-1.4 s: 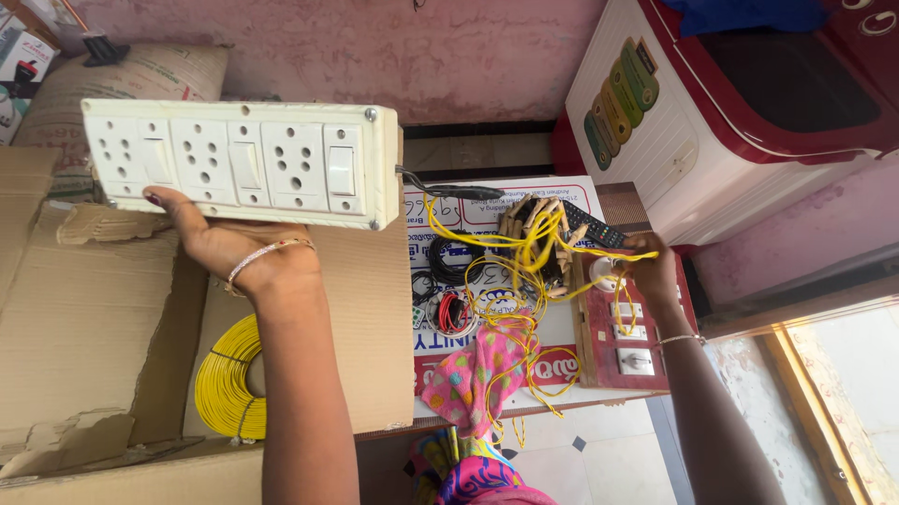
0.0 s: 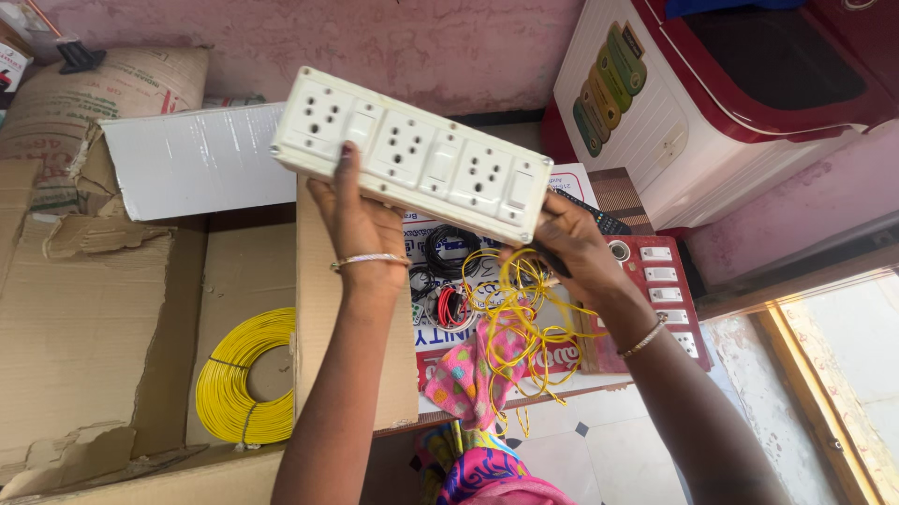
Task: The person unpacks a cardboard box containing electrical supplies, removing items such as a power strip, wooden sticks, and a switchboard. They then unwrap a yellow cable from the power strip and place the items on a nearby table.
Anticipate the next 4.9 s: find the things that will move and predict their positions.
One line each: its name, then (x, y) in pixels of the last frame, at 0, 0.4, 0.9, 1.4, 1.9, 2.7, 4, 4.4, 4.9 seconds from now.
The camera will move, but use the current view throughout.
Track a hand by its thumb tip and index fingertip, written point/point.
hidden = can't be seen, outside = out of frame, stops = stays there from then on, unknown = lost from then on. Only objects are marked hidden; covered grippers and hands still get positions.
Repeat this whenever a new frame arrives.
white power strip: (412, 156) (439, 172) (439, 177) (464, 208) (445, 200) (413, 199) (423, 268) (426, 268) (416, 275)
loose yellow cable: (527, 325) (522, 325) (531, 301) (531, 322) (468, 318) stops
pink patterned cloth: (475, 370) (475, 370) (475, 370) (475, 370) (484, 352) (640, 185) (514, 247) (511, 257) (488, 260)
left hand: (349, 158)/(327, 145) (440, 171)/(391, 156) (462, 179)/(400, 150) (486, 201)/(431, 173) (462, 197)/(407, 177) (432, 194)/(369, 171) (433, 248)/(392, 224) (437, 245)/(391, 222) (423, 255)/(380, 238)
right hand: (535, 220)/(508, 204) (514, 260)/(499, 252) (555, 257)/(548, 247) (529, 249)/(520, 235) (458, 383)/(432, 360) (669, 193)/(674, 176) (454, 301)/(437, 265) (436, 286)/(430, 263) (434, 248)/(431, 217)

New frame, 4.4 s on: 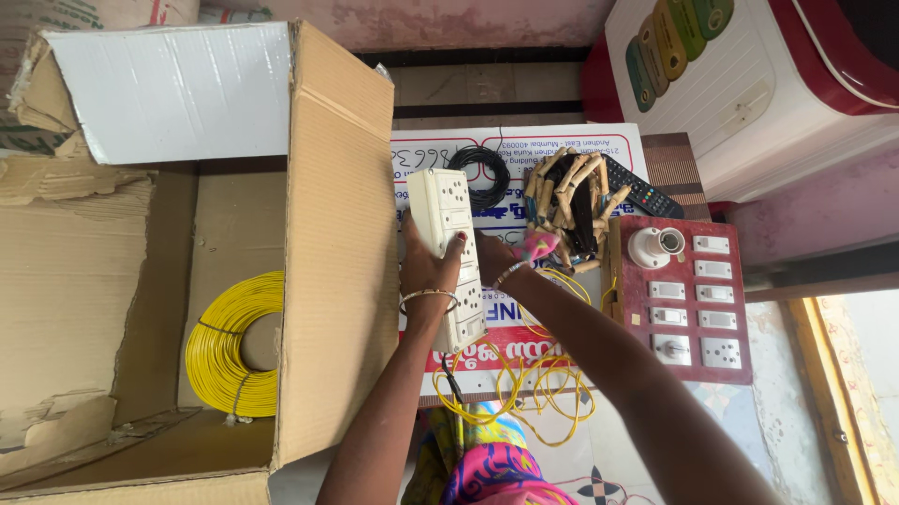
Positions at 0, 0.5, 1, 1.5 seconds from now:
white power strip: (449, 260) (436, 263) (491, 283) (481, 281)
pink patterned cloth: (539, 244) (515, 245) (546, 271) (525, 270)
left hand: (465, 235)/(413, 202) (446, 242)/(398, 216) (499, 265)/(483, 236) (505, 276)/(453, 238)
right hand: (453, 268)/(449, 241) (456, 226)/(455, 191) (560, 272)/(560, 250) (517, 296)/(523, 263)

